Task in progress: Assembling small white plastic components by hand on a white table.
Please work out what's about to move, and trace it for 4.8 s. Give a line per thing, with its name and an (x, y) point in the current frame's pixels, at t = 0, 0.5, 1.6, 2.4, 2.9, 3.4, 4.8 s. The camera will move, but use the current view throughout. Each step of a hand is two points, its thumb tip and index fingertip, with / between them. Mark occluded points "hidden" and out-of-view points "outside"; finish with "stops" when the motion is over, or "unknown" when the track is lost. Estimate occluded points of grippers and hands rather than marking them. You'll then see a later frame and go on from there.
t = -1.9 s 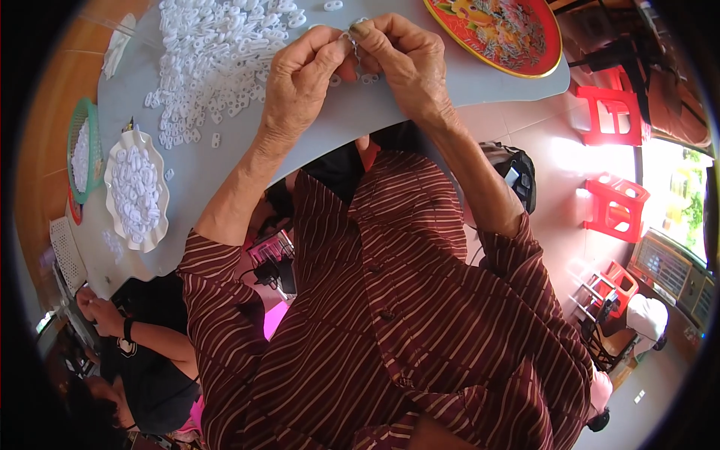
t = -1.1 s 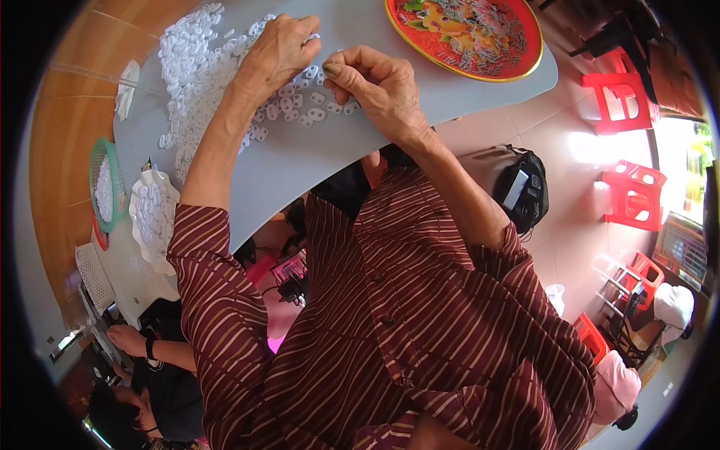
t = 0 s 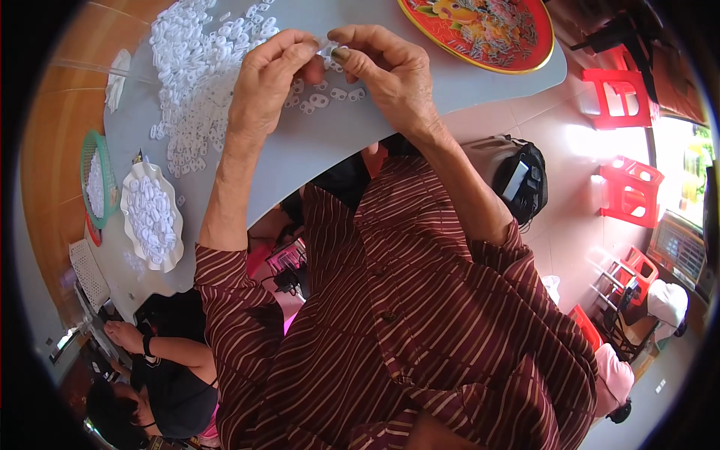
white plastic piece with metal clip: (330, 51) (328, 52) (330, 52) (328, 62) (331, 58) (332, 62) (327, 66)
right hand: (341, 53)/(333, 42) (335, 62)/(336, 34) (335, 63)/(332, 40) (324, 72)/(328, 43) (328, 69)/(334, 37) (330, 75)/(327, 47) (322, 77)/(327, 51)

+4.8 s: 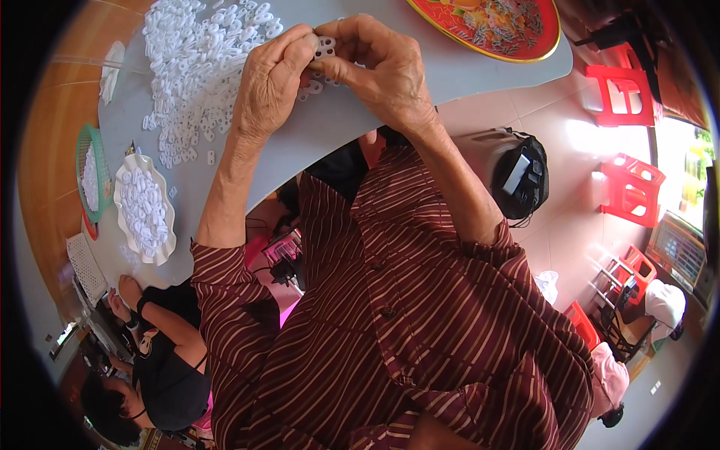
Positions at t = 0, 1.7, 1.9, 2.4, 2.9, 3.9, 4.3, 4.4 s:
white plastic piece with metal clip: (324, 52) (315, 53) (325, 46) outside hidden hidden hidden hidden
white two-hole plastic piece: (325, 43) (315, 49) (324, 44) outside hidden hidden hidden hidden
left hand: (311, 37)/(312, 35) (305, 48)/(306, 57) (317, 53)/(317, 58) (323, 32)/(331, 45) (354, 63)/(353, 68) (372, 75)/(369, 68) (323, 36)/(326, 42) (312, 27)/(319, 34)
right hand: (318, 63)/(324, 36) (322, 52)/(316, 46) (331, 48)/(325, 46) outside outside (345, 22)/(344, 14) (328, 8)/(326, 3) (325, 9)/outside

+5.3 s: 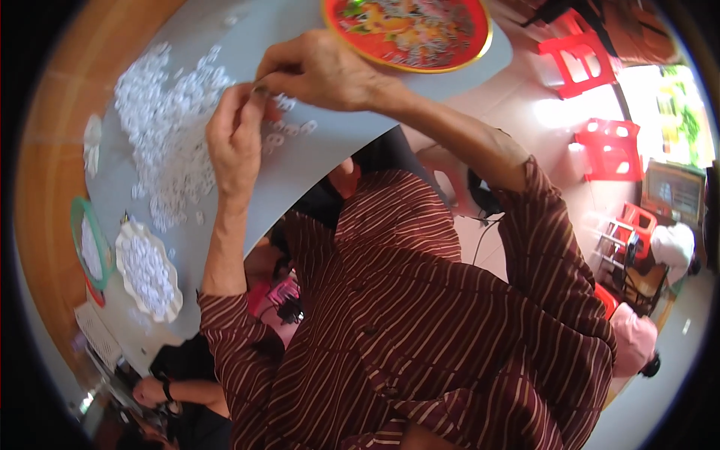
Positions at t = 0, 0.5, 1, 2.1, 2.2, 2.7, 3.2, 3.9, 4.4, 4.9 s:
white two-hole plastic piece: hidden (270, 96) (278, 98) (283, 103) (279, 108) (287, 95) stops
left hand: (256, 92)/(267, 94) (262, 99)/(275, 95) (269, 100)/(279, 95) (273, 105)/(282, 99) (271, 107)/(280, 100) (281, 99)/(286, 99) stops
right hand: (271, 85)/(266, 78) (427, 10)/(424, 2) (440, 28)/(429, 24) (422, 21)/(428, 20) (417, 22)/(423, 20) (308, 90)/(302, 84) (298, 82)/(291, 77) (293, 83)/(286, 68) (295, 83)/(287, 63) (295, 83)/(290, 62)

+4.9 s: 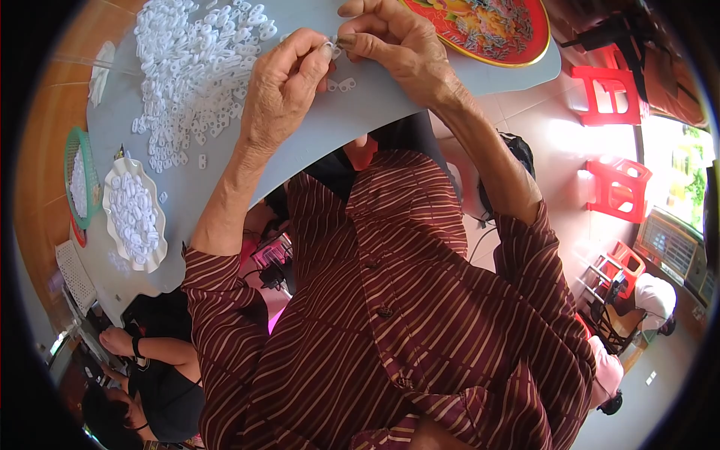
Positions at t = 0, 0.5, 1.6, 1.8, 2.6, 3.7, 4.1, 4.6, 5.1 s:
left hand: (327, 49)/(331, 51) (330, 51)/(332, 53) (326, 45)/(340, 55) (328, 48)/(342, 55) (335, 47)/(343, 55) (337, 50)/(345, 53) stops
right hand: (346, 35)/(344, 12) (344, 38)/(339, 16) (350, 35)/(340, 39) (350, 35)/(337, 37) (349, 37)/(340, 26) (353, 29)/(348, 41) (353, 32)/(351, 39) (351, 42)/(346, 30) (352, 48)/(346, 42)

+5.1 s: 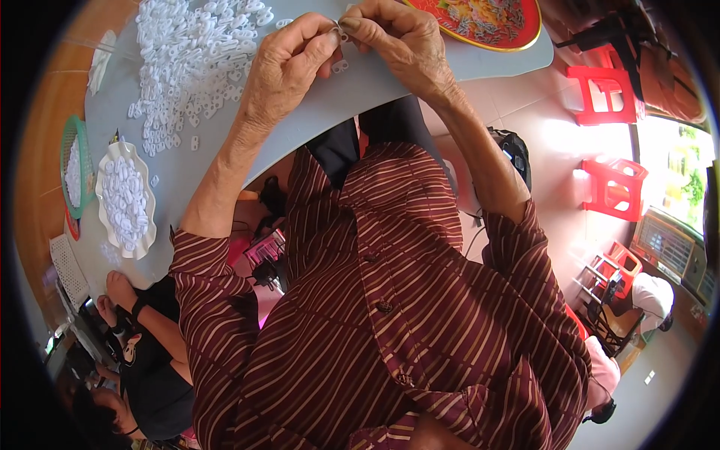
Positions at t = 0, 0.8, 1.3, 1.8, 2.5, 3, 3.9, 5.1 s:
right hand: (348, 31)/(343, 26) (349, 20)/(345, 22) (347, 18)/(349, 27) (350, 22)/(347, 26) (347, 28)/(351, 28) (353, 24)/(351, 26) (355, 26)/(350, 27) (352, 27)/(358, 31)

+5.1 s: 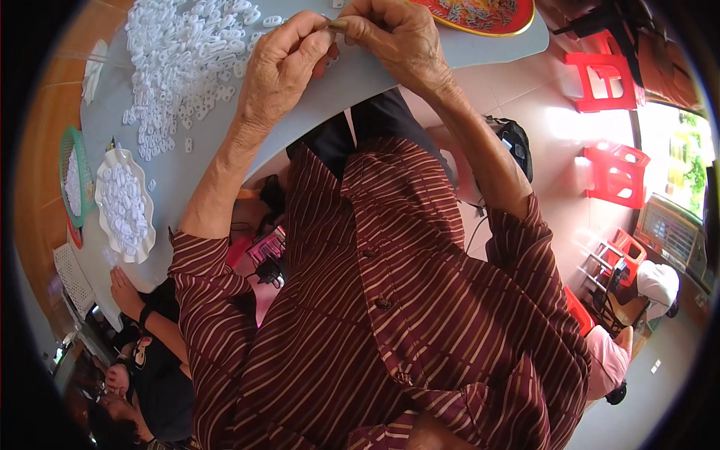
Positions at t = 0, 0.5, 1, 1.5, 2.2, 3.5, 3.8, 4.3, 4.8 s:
right hand: (338, 20)/(345, 24) (339, 11)/(342, 21) (337, 21)/(341, 27) (334, 14)/(333, 25) (337, 12)/(334, 21) (348, 20)/(334, 14) (349, 17)/(338, 11) (340, 19)/(338, 15) (328, 13)/outside

